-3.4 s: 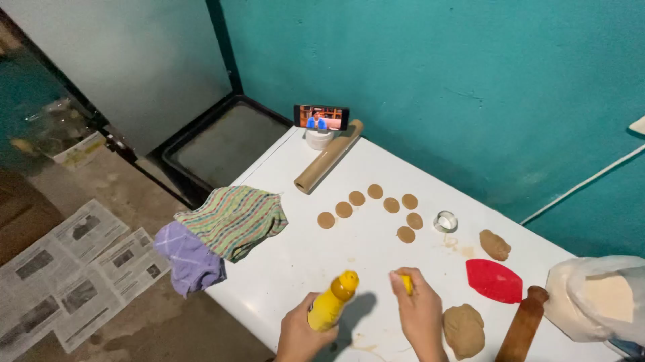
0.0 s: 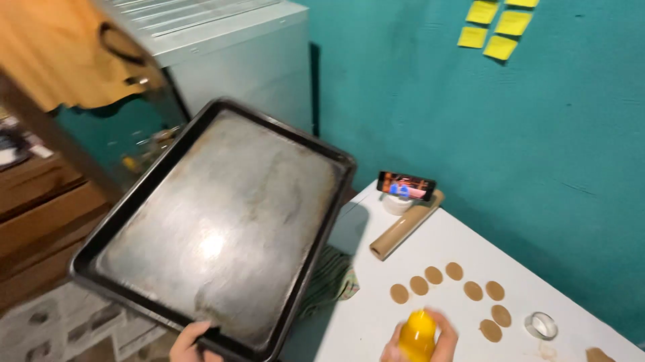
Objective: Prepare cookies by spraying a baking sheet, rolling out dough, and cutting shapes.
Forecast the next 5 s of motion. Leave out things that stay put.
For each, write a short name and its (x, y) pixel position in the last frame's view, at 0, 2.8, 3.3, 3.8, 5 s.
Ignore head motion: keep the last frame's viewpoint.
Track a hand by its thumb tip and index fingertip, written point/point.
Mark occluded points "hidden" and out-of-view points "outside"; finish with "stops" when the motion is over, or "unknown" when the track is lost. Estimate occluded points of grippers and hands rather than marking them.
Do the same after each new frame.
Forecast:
yellow cooking spray bottle: (416, 339) (474, 352) (423, 337) outside (407, 324)
right hand: (424, 331)/(434, 313) (441, 340)/(478, 311) (395, 359)/(411, 323) (414, 343)/(431, 317) (394, 330)/(412, 310)

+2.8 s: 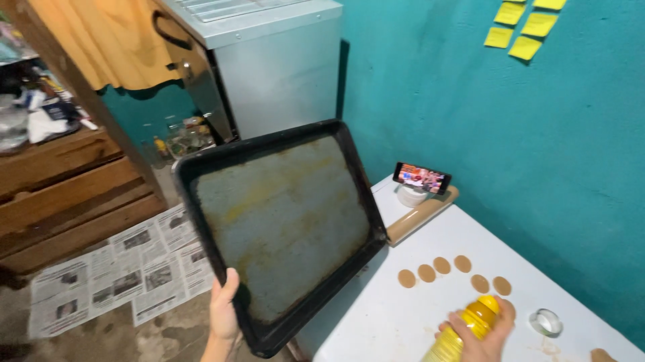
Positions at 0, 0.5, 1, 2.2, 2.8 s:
yellow cooking spray bottle: (465, 331) (418, 316) (346, 360) (404, 300) (341, 247)
black metal baking sheet: (282, 229) (288, 232) (286, 234) (289, 231) (301, 237)
left hand: (231, 271)/(236, 262) (235, 271)/(242, 258) (239, 268)/(242, 268) (242, 267)/(247, 258) (247, 270)/(255, 256)
right hand: (434, 317)/(472, 294) (390, 333)/(408, 303) (409, 320)/(427, 298) (391, 304)/(409, 288) (332, 267)/(339, 245)

